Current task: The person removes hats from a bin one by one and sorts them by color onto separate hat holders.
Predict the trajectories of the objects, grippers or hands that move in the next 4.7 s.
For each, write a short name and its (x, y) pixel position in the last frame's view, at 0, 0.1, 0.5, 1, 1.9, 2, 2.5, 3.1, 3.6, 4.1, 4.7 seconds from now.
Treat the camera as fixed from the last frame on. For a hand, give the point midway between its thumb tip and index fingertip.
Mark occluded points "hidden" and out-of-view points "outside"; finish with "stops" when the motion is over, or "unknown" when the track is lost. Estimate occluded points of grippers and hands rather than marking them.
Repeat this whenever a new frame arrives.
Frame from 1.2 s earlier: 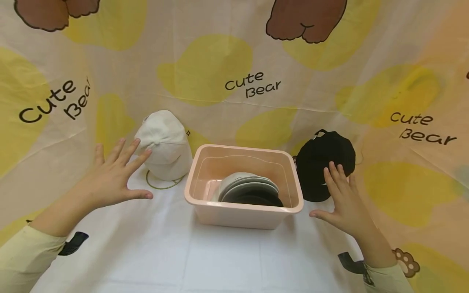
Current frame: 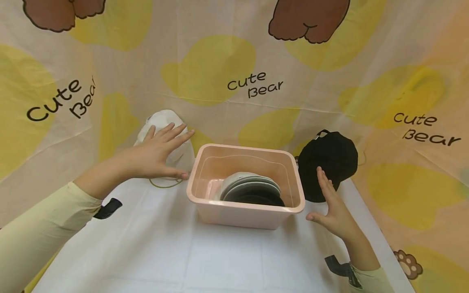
white COLORADO baseball cap: (243, 175) (243, 175) (243, 175) (243, 175) (243, 175) (243, 175) (248, 176) (246, 174) (240, 172) (241, 163) (238, 154)
left hand: (188, 153) (193, 152) (209, 148) (225, 154) (237, 172) (237, 174) (236, 184) (233, 176) (229, 162) (226, 140) (218, 128)
right hand: (308, 195) (307, 196) (305, 196) (301, 196) (296, 197) stops

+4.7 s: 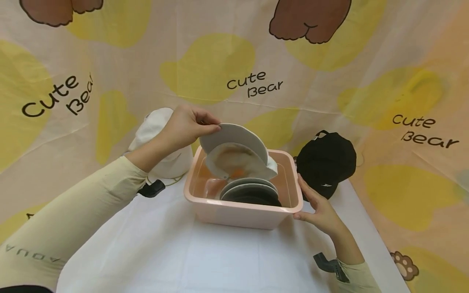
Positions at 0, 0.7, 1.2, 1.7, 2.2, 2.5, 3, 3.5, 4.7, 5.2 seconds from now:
white COLORADO baseball cap: (237, 154) (239, 134) (233, 117) (219, 105) (203, 97) (193, 94) (185, 97) (168, 114) (161, 145) (162, 145)
left hand: (217, 127) (203, 113) (192, 103) (180, 95) (165, 93) (157, 93) (147, 104) (130, 129) (132, 178) (136, 178)

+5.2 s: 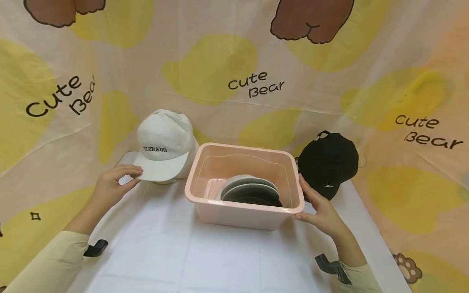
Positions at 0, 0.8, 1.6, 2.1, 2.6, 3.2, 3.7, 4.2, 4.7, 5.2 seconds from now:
left hand: (138, 178) (146, 170) (178, 149) (206, 142) (237, 146) (253, 165) (255, 174) (251, 181) (249, 175) (245, 163)

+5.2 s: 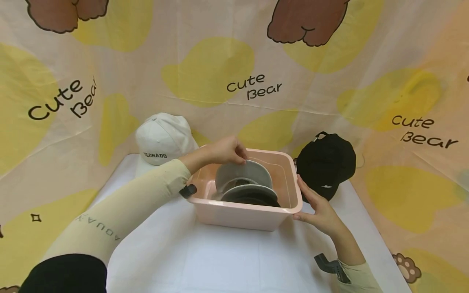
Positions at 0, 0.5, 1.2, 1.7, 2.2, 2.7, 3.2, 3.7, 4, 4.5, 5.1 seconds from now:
white COLORADO baseball cap: (244, 176) (243, 170) (242, 162) (240, 152) (237, 144) (226, 133) (212, 123) (201, 108) (195, 101) (182, 90) (170, 101)
left hand: (243, 163) (238, 150) (230, 137) (218, 129) (208, 126) (194, 119) (179, 111) (168, 101) (162, 95) (153, 90) (140, 111)

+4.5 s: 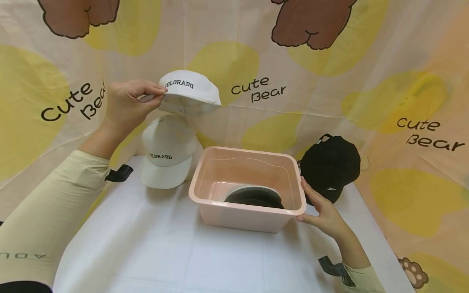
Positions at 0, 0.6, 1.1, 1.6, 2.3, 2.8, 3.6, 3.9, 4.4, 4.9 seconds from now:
white COLORADO baseball cap: (188, 93) (175, 102) (173, 113) (170, 123) (168, 138) (169, 142) stops
left hand: (160, 93) (147, 113) (141, 129) (145, 148) (145, 171) (154, 177) (159, 168) (168, 161) (187, 150) (219, 145)

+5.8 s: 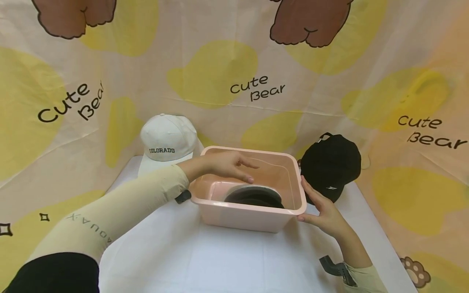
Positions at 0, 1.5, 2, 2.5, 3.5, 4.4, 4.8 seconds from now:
white COLORADO baseball cap: (251, 188) (250, 188) (247, 183) (244, 178) (243, 162) (238, 138) (231, 121)
left hand: (253, 176) (247, 185) (244, 172) (241, 162) (228, 136) (208, 117) (194, 103)

